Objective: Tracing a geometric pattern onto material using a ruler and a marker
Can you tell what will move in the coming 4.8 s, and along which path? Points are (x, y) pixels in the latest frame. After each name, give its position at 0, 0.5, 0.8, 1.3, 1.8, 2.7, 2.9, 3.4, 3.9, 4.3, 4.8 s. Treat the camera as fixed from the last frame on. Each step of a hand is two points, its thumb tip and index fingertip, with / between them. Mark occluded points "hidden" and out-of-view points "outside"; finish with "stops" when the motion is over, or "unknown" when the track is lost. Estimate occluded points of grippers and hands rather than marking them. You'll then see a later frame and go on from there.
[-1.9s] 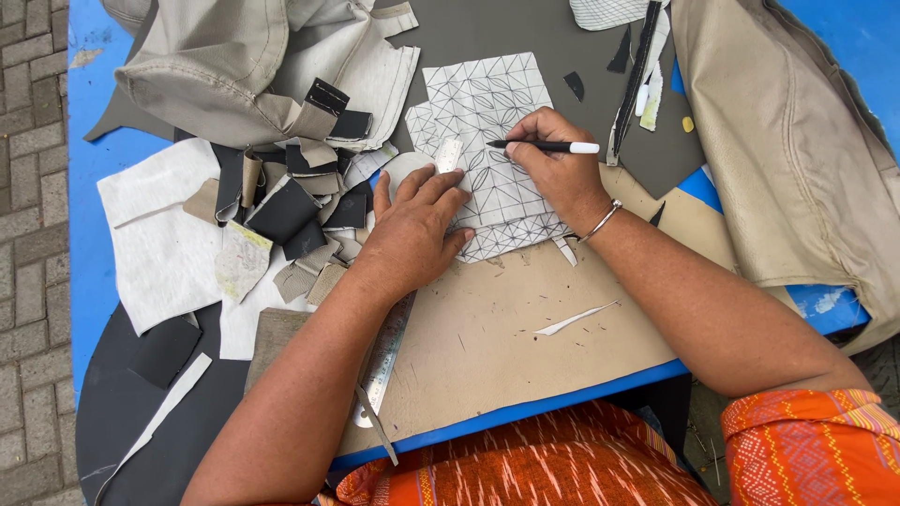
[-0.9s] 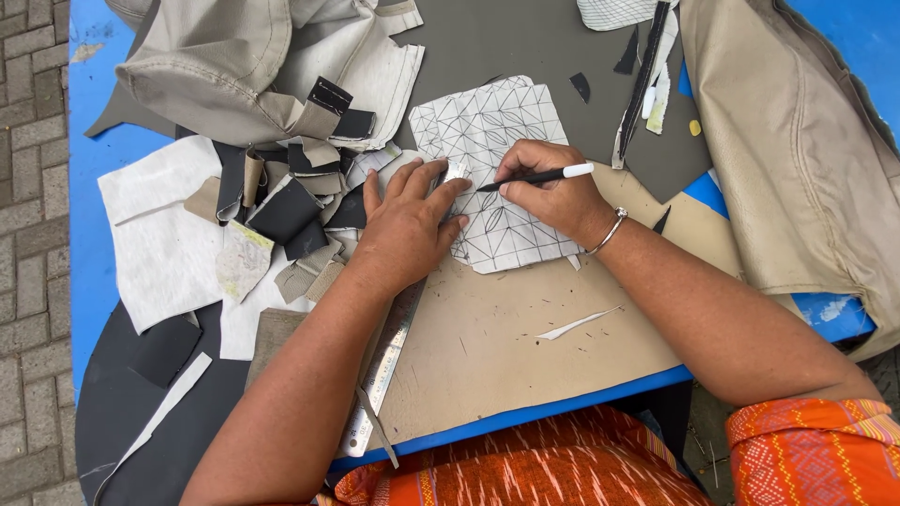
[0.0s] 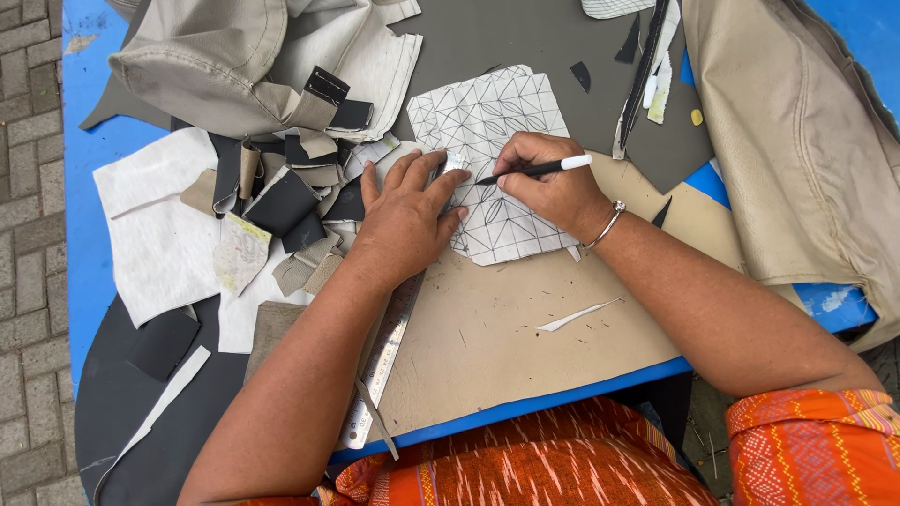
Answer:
black marker with white cap: (536, 170) (551, 150) (537, 153) (517, 153) (544, 149) (547, 153) (551, 137) (554, 145) (520, 184) (527, 182) (595, 114)
steel ruler: (401, 302) (402, 304) (401, 304) (399, 305) (400, 305) (399, 304) (398, 306) (377, 318) (384, 267) (418, 265) (402, 251)
pale rounded template piece: (399, 156) (399, 156) (399, 156) (399, 156) (399, 156) (399, 156) (399, 156) (421, 161) (445, 165) (470, 159) (543, 97)
left hand: (462, 210)/(464, 176) (461, 210)/(463, 175) (463, 210)/(464, 174) (460, 210)/(463, 174) (460, 210)/(463, 173) (460, 211)/(462, 175) (458, 210)/(457, 172) (416, 193)/(425, 147) (394, 159)/(420, 135) (419, 156)/(428, 127) (415, 156)/(407, 125)
right hand: (500, 174)/(498, 170) (514, 151)/(512, 148) (505, 154)/(503, 144) (487, 156)/(484, 139) (510, 155)/(507, 148) (517, 154)/(512, 148) (523, 118)/(515, 104) (527, 170)/(524, 116) (513, 196)/(486, 158) (485, 189)/(484, 146) (590, 82)/(573, 72)

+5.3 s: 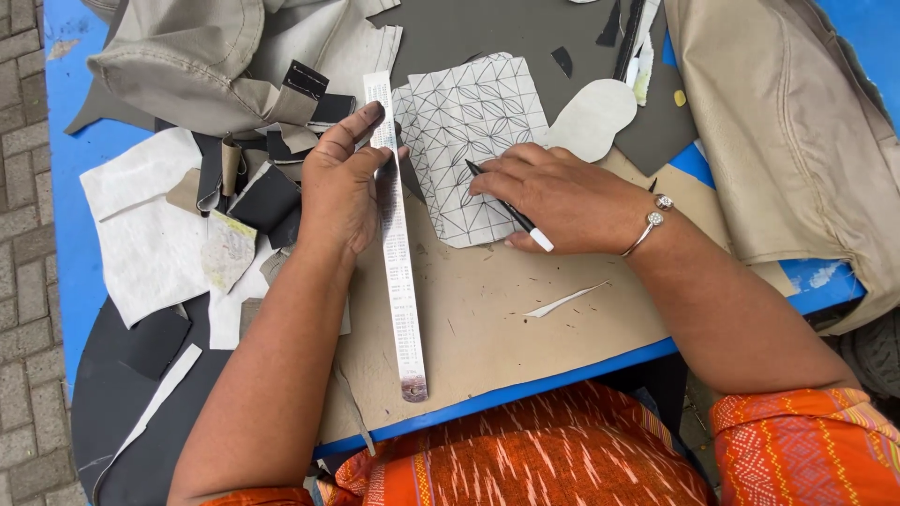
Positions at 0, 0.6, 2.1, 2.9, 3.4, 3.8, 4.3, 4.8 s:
black marker with white cap: (510, 207) (497, 207) (524, 150) (511, 167) (514, 171) (516, 172) (527, 143) (527, 139)
steel ruler: (395, 239) (408, 228) (433, 251) (435, 254) (433, 253) (424, 253) (458, 260) (462, 253)
white sheet with geometric pattern: (474, 152) (455, 152) stops
left hand: (390, 154)/(379, 109) (394, 149)/(378, 98) (452, 265)/(455, 191) (451, 265)/(459, 195) (447, 265)/(457, 198) (440, 265)/(447, 193) (471, 258)/(452, 187) (476, 244)/(416, 192)
right hand: (515, 242)/(477, 188) (477, 229)/(452, 194) (488, 166)/(487, 163) (482, 174)/(482, 175) (479, 187)/(474, 188) (478, 191)/(473, 187) (485, 157)/(488, 165) (486, 158)/(487, 165)

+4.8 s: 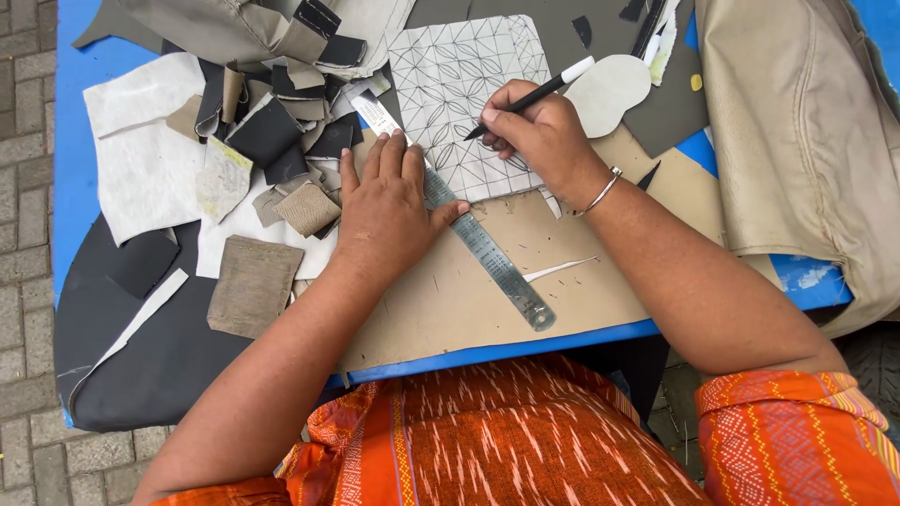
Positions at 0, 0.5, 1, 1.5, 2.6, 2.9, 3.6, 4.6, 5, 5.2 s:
black marker with white cap: (530, 98) (490, 143) (486, 147) (483, 151) (522, 113) (527, 103) (528, 99) (530, 108) (517, 122) (512, 126)
steel ruler: (453, 211) (457, 212) (460, 207) (466, 204) (469, 222) (465, 244) (473, 264) (434, 228) stops
left hand: (467, 203)/(414, 144) (473, 203)/(417, 153) (479, 200)/(415, 158) (486, 207)/(418, 167) (486, 218)/(428, 152) (478, 245)/(461, 171) (492, 257)/(467, 187) (455, 245)/(475, 157) (457, 252)/(479, 164) (456, 251)/(478, 165)
right hand: (486, 114)/(487, 121) (454, 161)/(451, 153) (453, 162)/(451, 157) (453, 165)/(450, 158) (489, 138)/(487, 143) (494, 128)/(491, 131) (490, 121)/(487, 121) (498, 129)/(494, 131) (491, 142)/(491, 145) (489, 140)/(491, 146)

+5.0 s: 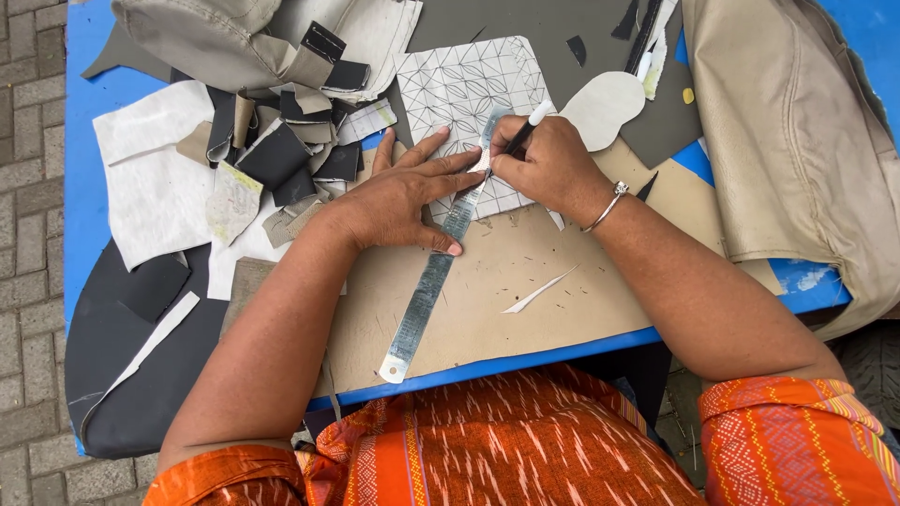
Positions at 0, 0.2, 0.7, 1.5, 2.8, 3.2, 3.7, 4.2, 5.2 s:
black marker with white cap: (520, 136) (516, 140) (511, 145) (532, 131) (506, 154) (507, 151) (511, 148) (531, 119) (592, 118)
steel ruler: (444, 246) (442, 247) (440, 248) (440, 245) (457, 256) (456, 256) (456, 255) (456, 254) (469, 240)
left hand: (467, 264)/(484, 177) (466, 263)/(483, 178) (461, 263)/(481, 180) (463, 263)/(481, 179) (480, 270)/(492, 187) (480, 270)/(492, 186) (478, 269)/(492, 187) (479, 269)/(492, 184) (490, 239)/(481, 161)
right hand: (495, 156)/(496, 159) (493, 154)/(496, 160) (491, 158)/(494, 162) (505, 150)/(505, 154) (493, 166)/(497, 177) (491, 166)/(497, 179) (492, 162)/(500, 176) (512, 134)/(515, 141) (551, 121)/(551, 110)

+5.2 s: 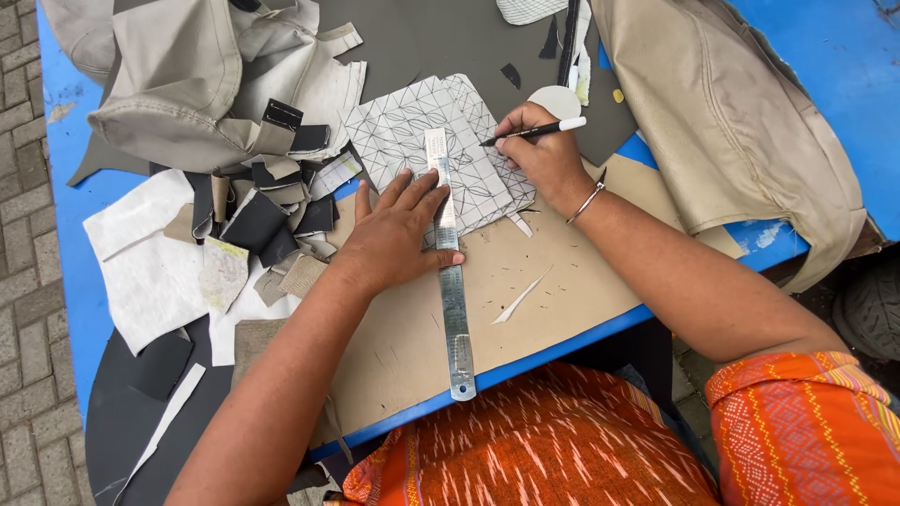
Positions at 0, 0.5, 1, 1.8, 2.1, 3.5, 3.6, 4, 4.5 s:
black marker with white cap: (534, 132) (536, 133) (537, 132) (527, 142) (525, 147) (507, 106) (505, 110) (498, 118) (491, 130)
steel ruler: (449, 263) (466, 248) (467, 248) (473, 249) (473, 249) (458, 235) (460, 238) (456, 236) (450, 236)
left hand: (467, 258)/(446, 190) (485, 247)/(471, 173) (485, 248)/(472, 174) (491, 253)/(485, 177) (491, 251)/(485, 177) (456, 196)/(452, 148) stops
right hand: (500, 142)/(497, 133) (508, 139)/(503, 138) (511, 139)/(507, 139) (502, 147)/(501, 149) (500, 155)/(501, 160) (479, 117)/(477, 115) (476, 119)/(475, 118) (470, 126)/(470, 122) (467, 129)/(469, 129)

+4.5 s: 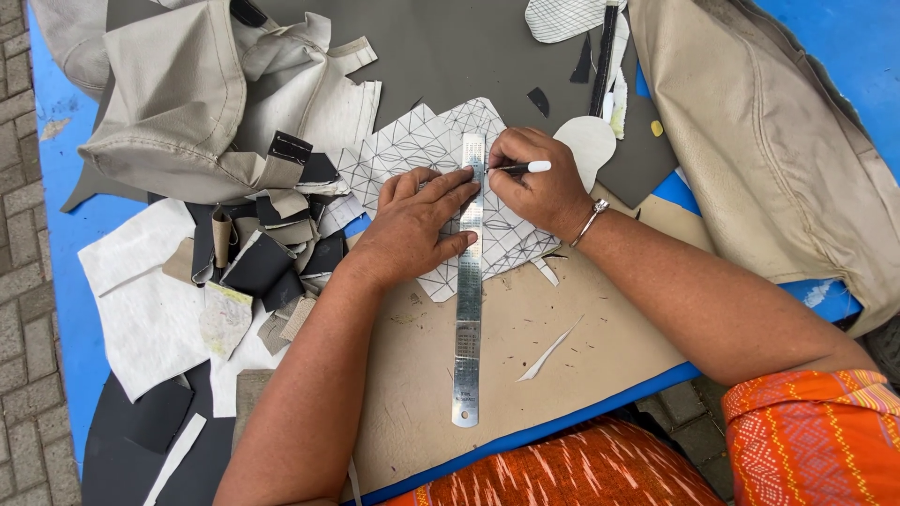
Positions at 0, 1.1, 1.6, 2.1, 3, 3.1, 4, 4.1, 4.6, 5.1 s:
black marker with white cap: (519, 169) (516, 157) (515, 158) (513, 175) (514, 150) (517, 155) (521, 163) (519, 164) (514, 168) (511, 170)
steel ruler: (470, 278) (465, 275) (464, 275) (464, 275) (465, 287) (464, 282) (452, 282) (453, 283) (446, 280) (438, 278)
right hand: (493, 166)/(495, 167) (490, 157)/(486, 150) (492, 157)/(486, 150) (487, 174)/(484, 172) (499, 141)/(490, 129) (499, 148)/(494, 138) (501, 159)/(495, 156) (500, 159)/(494, 156) (496, 164)/(492, 161) (497, 168)/(492, 163)

